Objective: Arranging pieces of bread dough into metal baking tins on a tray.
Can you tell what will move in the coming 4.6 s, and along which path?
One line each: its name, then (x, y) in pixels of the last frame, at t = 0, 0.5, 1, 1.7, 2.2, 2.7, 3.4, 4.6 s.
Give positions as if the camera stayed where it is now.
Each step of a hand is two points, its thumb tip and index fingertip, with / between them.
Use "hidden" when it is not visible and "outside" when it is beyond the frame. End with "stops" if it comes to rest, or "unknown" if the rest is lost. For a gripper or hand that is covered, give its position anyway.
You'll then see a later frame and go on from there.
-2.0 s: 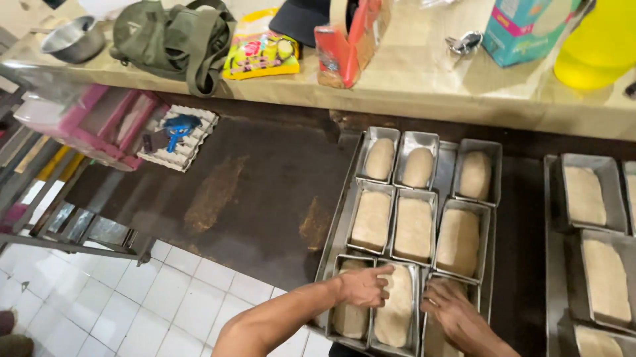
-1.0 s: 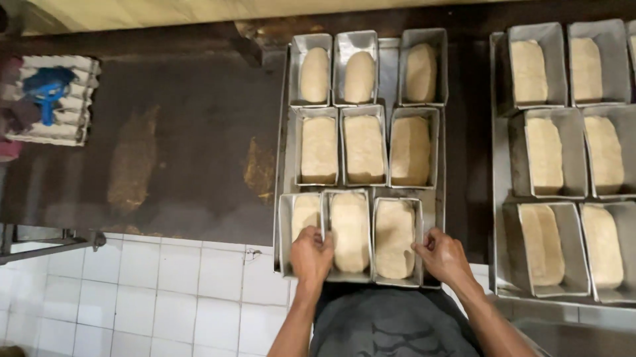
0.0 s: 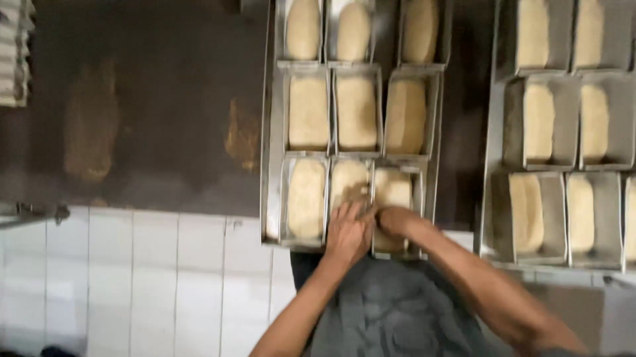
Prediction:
left hand: (371, 223)/(375, 206) (371, 220)/(376, 203) (370, 222)/(373, 207) (316, 206)/(314, 190) (315, 205)/(312, 189) (315, 207)/(311, 187) (312, 207)/(309, 191) (263, 192)/(264, 187)
right hand: (390, 234)/(389, 228) (379, 207)/(378, 200) (385, 199)/(387, 197) (348, 215)/(352, 217) (342, 197)/(338, 191) (343, 216)/(347, 214) (349, 180)/(353, 179) (297, 193)/(302, 190)

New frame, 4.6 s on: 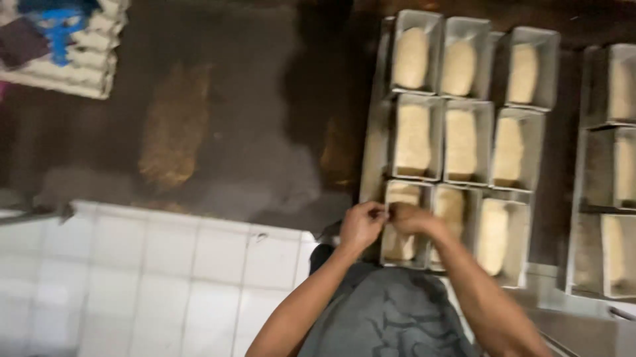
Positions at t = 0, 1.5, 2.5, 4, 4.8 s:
right hand: (394, 214)/(393, 211) (382, 218)/(390, 216) (398, 223)/(400, 222) (400, 203)/(398, 198) (399, 204)/(399, 191)

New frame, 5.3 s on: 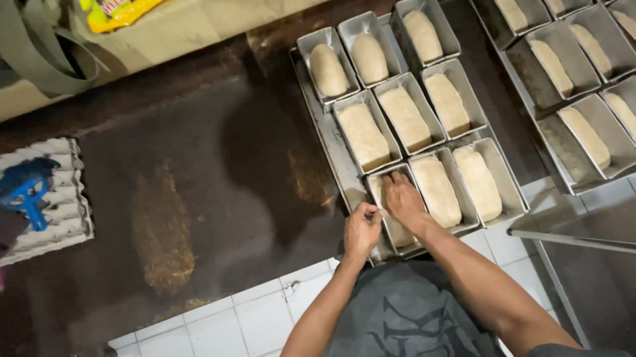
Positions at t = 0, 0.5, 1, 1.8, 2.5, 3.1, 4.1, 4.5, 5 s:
pair of metal loaf tins with dough: (420, 201) (420, 201) (420, 201) (420, 201) (420, 201) (420, 201) (446, 212) (429, 210) (435, 227)
single metal loaf tin with dough: (486, 182) (486, 182) (486, 182) (486, 182) (486, 182) (486, 182) (466, 163) (455, 157) (462, 179)
left hand: (380, 212)/(374, 210) (389, 214)/(378, 205) (444, 252)/(446, 228) (446, 257)/(446, 227) (498, 241)/(497, 210) (499, 247)/(498, 208) (438, 216)/(438, 210) (431, 211)/(427, 213) (438, 225)/(426, 227)
right hand: (390, 190)/(386, 181) (409, 193)/(398, 181) (424, 180)/(416, 170) (429, 170)/(428, 164) (482, 165)/(472, 151) (487, 168)/(481, 158) (451, 166)/(442, 155) (446, 177)/(440, 173) (469, 168)/(462, 160)

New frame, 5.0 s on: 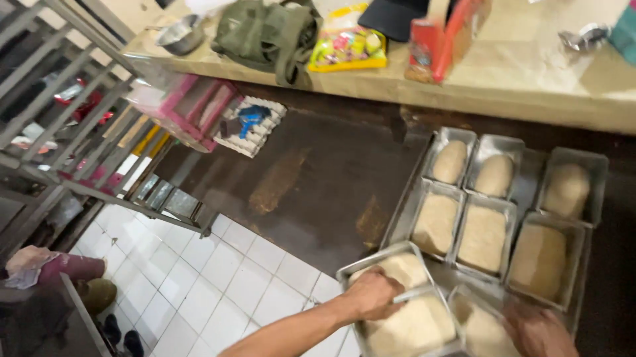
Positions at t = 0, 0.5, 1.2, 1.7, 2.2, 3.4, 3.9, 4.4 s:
pair of metal loaf tins with dough: (399, 305) (427, 306) (427, 301) stops
single metal loaf tin with dough: (489, 327) (512, 346) stops
left hand: (402, 305)/(394, 299) (435, 300)/(422, 300) outside outside/(484, 354) outside/(474, 350) (396, 335)/(421, 316) (392, 336)/(417, 317) (392, 335)/(406, 320)
right hand: (502, 323)/(504, 312) outside (509, 312)/(507, 303) (511, 315)/(513, 306) (508, 310)/(508, 301) (450, 282)/(452, 270) (424, 274)/(425, 260) (398, 267)/(403, 260)

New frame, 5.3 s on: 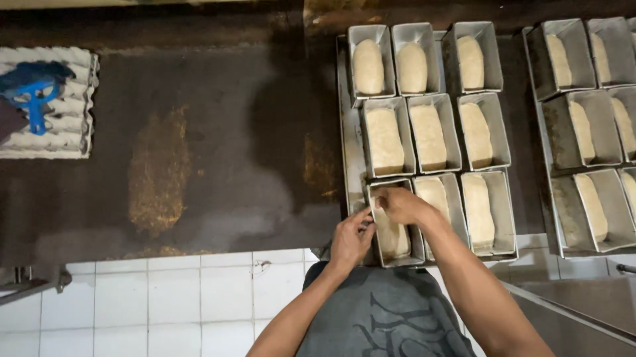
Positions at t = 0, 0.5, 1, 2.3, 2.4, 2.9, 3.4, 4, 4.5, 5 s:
left hand: (373, 223)/(370, 206) (376, 221)/(369, 208) (373, 221)/(368, 209) (376, 225)/(369, 213) (374, 224)/(368, 212) (383, 223)/(372, 199) (432, 238)/(432, 205) (435, 238)/(427, 194) (480, 238)/(474, 199) (486, 245)/(480, 205)
right hand: (380, 208)/(377, 203) (385, 247)/(389, 246) (376, 209)/(379, 208) (381, 231)/(379, 229) (377, 224)/(378, 222) (391, 204)/(391, 202) (426, 239)/(424, 234) (433, 240)/(434, 231) (466, 210)/(462, 210) (471, 243)/(472, 242)

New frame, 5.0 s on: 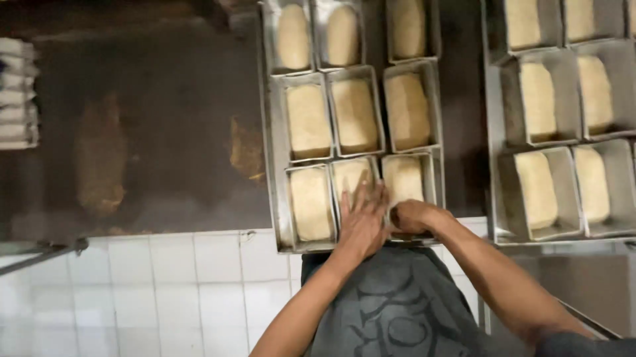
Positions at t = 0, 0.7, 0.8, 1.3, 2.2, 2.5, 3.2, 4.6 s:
pair of metal loaf tins with dough: (334, 203) (334, 203) (334, 203) (334, 203) (335, 210) (335, 212) (291, 245) (325, 213)
single metal loaf tin with dough: (410, 194) (410, 194) (410, 194) (410, 194) (409, 203) (409, 206) (376, 210) (397, 203)
left hand: (390, 241)/(387, 199) (388, 238)/(383, 194) (388, 241)/(384, 198) (389, 235)/(385, 194) (333, 216)/(334, 210) (339, 216)/(334, 218) (286, 257)/(282, 253) (325, 221)/(319, 215)
right hand: (398, 235)/(402, 233) (394, 188)/(397, 189) (397, 199)/(398, 198) (405, 218)/(412, 223) (392, 214)/(395, 211) (396, 218)/(384, 212) (388, 201)/(398, 197) (388, 211)/(394, 210)

